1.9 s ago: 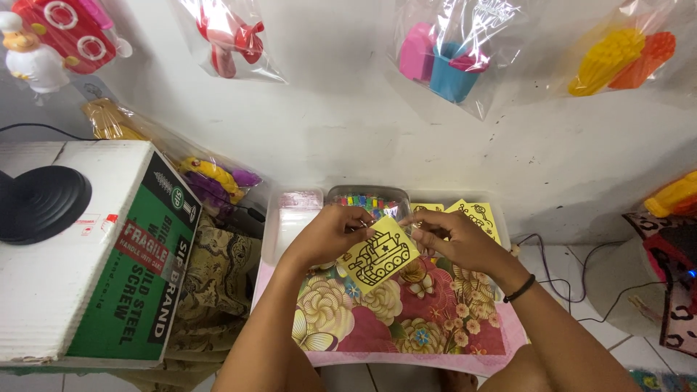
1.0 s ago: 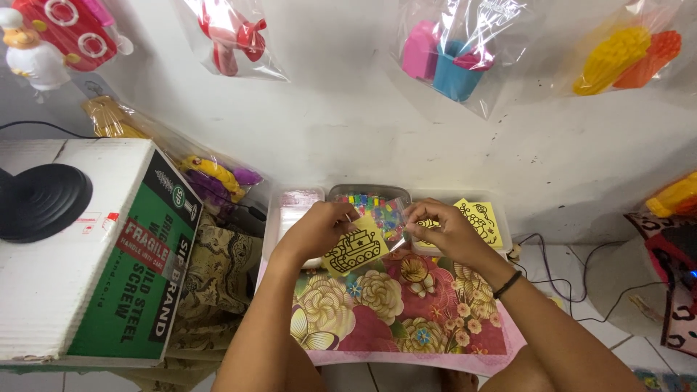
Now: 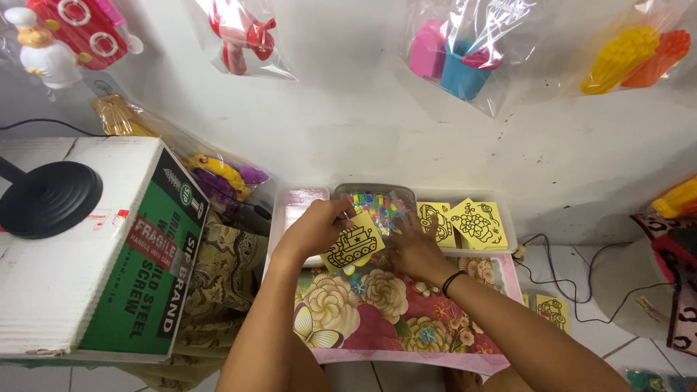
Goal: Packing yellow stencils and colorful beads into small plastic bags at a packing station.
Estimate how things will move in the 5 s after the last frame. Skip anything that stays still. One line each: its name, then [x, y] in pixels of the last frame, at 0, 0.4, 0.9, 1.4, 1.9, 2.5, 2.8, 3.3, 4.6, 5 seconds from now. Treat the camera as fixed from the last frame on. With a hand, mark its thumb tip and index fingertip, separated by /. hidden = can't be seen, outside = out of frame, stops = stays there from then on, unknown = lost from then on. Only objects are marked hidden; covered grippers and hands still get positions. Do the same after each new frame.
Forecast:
clear plastic bag with yellow tank stencil: [353, 244] [354, 245] [355, 245] [355, 245] [354, 247] [353, 247] [352, 246] [359, 250] [369, 258] [374, 266]
strip of colorful beads: hidden hidden hidden hidden hidden hidden [405, 224] [415, 222] [386, 237] [387, 246]
left hand: [347, 223]/[349, 223] [349, 224]/[351, 223] [351, 225]/[352, 222] [352, 225]/[352, 224] [351, 227]/[351, 224] [349, 227]/[351, 224] [350, 229]/[351, 225] [358, 229]/[359, 229] [368, 234]/[371, 237] [373, 242]/[377, 243]
right hand: [390, 251]/[391, 241] [394, 252]/[397, 219] [386, 254]/[392, 228] [383, 256]/[390, 231] [379, 254]/[395, 244] [393, 247]/[399, 234] [415, 226]/[409, 222] [430, 223]/[420, 214] [402, 236]/[399, 209] [405, 246]/[397, 239]

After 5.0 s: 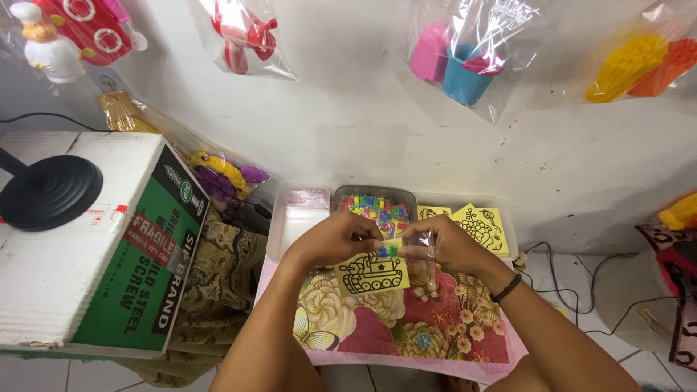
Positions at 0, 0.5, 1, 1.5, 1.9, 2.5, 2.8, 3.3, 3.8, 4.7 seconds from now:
clear plastic bag with yellow tank stencil: [374, 270] [376, 268] [381, 270] [384, 274] [385, 275] [386, 273] [385, 273] [381, 272] [367, 261] [362, 261]
strip of colorful beads: [388, 250] [387, 248] [388, 250] [384, 250] [384, 252] [381, 250] [381, 250] [378, 249] [365, 242] [362, 240]
left hand: [374, 247]/[378, 247] [373, 248]/[375, 249] [375, 252]/[378, 254] [375, 257]/[377, 256] [376, 260]/[379, 257] [376, 258]/[378, 255] [374, 258]/[378, 256] [371, 254]/[376, 251] [361, 249]/[363, 246] [360, 246]/[354, 245]
right hand: [406, 251]/[398, 244] [400, 252]/[407, 251] [397, 254]/[403, 254] [399, 254]/[397, 252] [398, 256]/[399, 253] [394, 253]/[391, 250] [394, 252]/[393, 251] [397, 254]/[399, 251] [419, 264]/[422, 259] [432, 294]/[427, 287]

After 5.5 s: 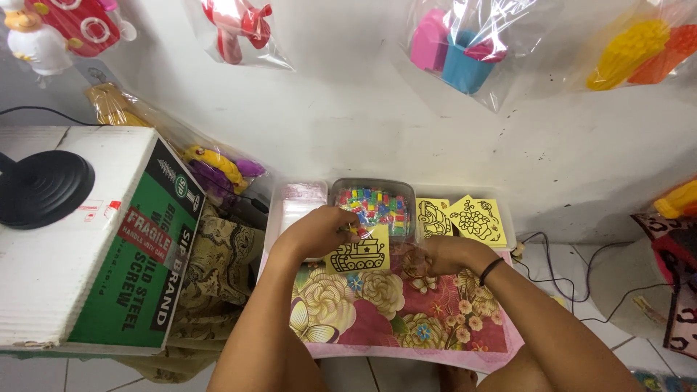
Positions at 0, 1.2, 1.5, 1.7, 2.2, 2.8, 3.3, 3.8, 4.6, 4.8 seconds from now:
clear plastic bag with yellow tank stencil: [359, 252] [359, 251] [360, 251] [360, 251] [360, 252] [359, 252] [364, 255] [364, 255] [378, 255] [379, 256]
left hand: [355, 236]/[353, 236] [354, 236]/[354, 237] [354, 237]/[354, 236] [352, 236]/[354, 235] [354, 237]/[354, 236] [354, 237]/[355, 236] [357, 239]/[358, 238] [355, 240]/[360, 238] [367, 239]/[368, 236] [368, 239]/[370, 237]
right hand: [431, 277]/[425, 275] [420, 269]/[420, 262] [412, 270]/[413, 262] [409, 268]/[413, 262] [408, 266]/[421, 266] [437, 250]/[443, 253] [442, 241]/[441, 245] [452, 233]/[449, 237] [425, 238]/[420, 234] [415, 243]/[411, 240]

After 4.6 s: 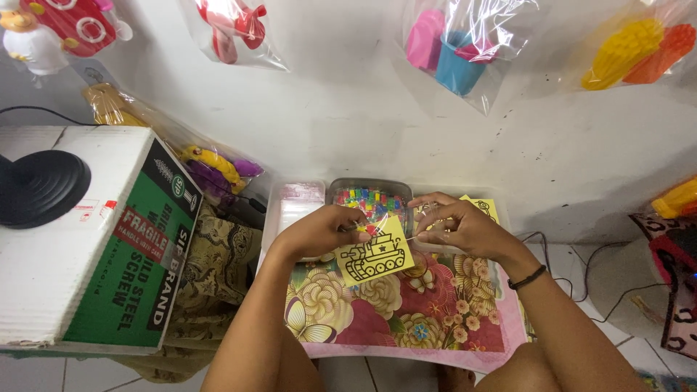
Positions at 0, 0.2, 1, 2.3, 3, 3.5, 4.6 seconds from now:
clear plastic bag with yellow tank stencil: [375, 254] [376, 255] [376, 250] [374, 238] [385, 218] [386, 225] [403, 229]
strip of colorful beads: [366, 230] [365, 233] [364, 227] [359, 219] [365, 214] [366, 232] [381, 243]
left hand: [364, 238]/[365, 235] [365, 238]/[367, 236] [362, 229]/[363, 232] [360, 220]/[360, 224] [369, 223]/[364, 214] [371, 233]/[373, 212] [376, 199]/[370, 189]
right hand: [421, 237]/[417, 233] [412, 243]/[408, 239] [409, 231]/[397, 234] [416, 222]/[396, 215] [414, 219]/[438, 153] [411, 220]/[422, 162] [438, 209]/[445, 168]

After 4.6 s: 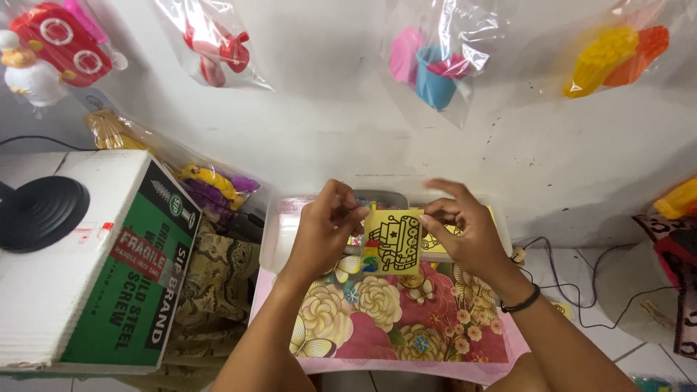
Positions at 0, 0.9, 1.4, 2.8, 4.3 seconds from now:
clear plastic bag with yellow tank stencil: [391, 242] [404, 234] [408, 234] [415, 261] [408, 271]
strip of colorful beads: [370, 256] [384, 241] [387, 242] [394, 277] hidden
left hand: [363, 213]/[357, 204] [374, 218]/[386, 210] [375, 221]/[383, 217] [380, 236]/[389, 232] [384, 248]/[396, 253]
right hand: [425, 221]/[429, 180] [438, 218]/[429, 205] [440, 218]/[430, 210] [439, 227]/[429, 224] [421, 243]/[414, 246]

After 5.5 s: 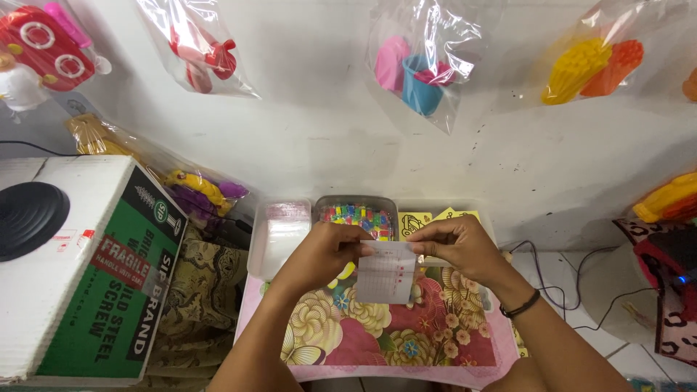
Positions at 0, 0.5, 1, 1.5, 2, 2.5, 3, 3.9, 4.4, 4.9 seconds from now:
clear plastic bag with yellow tank stencil: [386, 272] [395, 257] [392, 232] [393, 259] [393, 253] [398, 253] [425, 254] [561, 286] [617, 332] [628, 372]
strip of colorful beads: hidden hidden hidden [375, 273] [373, 270] [378, 271] [410, 272] [549, 307] [606, 352] [611, 388]
left hand: [363, 249]/[373, 244] [348, 226]/[360, 216] [385, 254]/[395, 238] [369, 249]/[379, 234] [364, 243]/[371, 231] [361, 242]/[368, 225] [368, 249]/[374, 235] [383, 273]/[390, 267] [385, 287]/[382, 280] [365, 296]/[362, 288]
right hand: [416, 248]/[410, 238] [424, 238]/[418, 228] [411, 244]/[406, 230] [420, 237]/[410, 225] [417, 240]/[419, 198] [421, 234]/[418, 226] [448, 232]/[441, 226] [586, 265]/[578, 257] [638, 312]/[626, 300] [638, 352]/[629, 346]

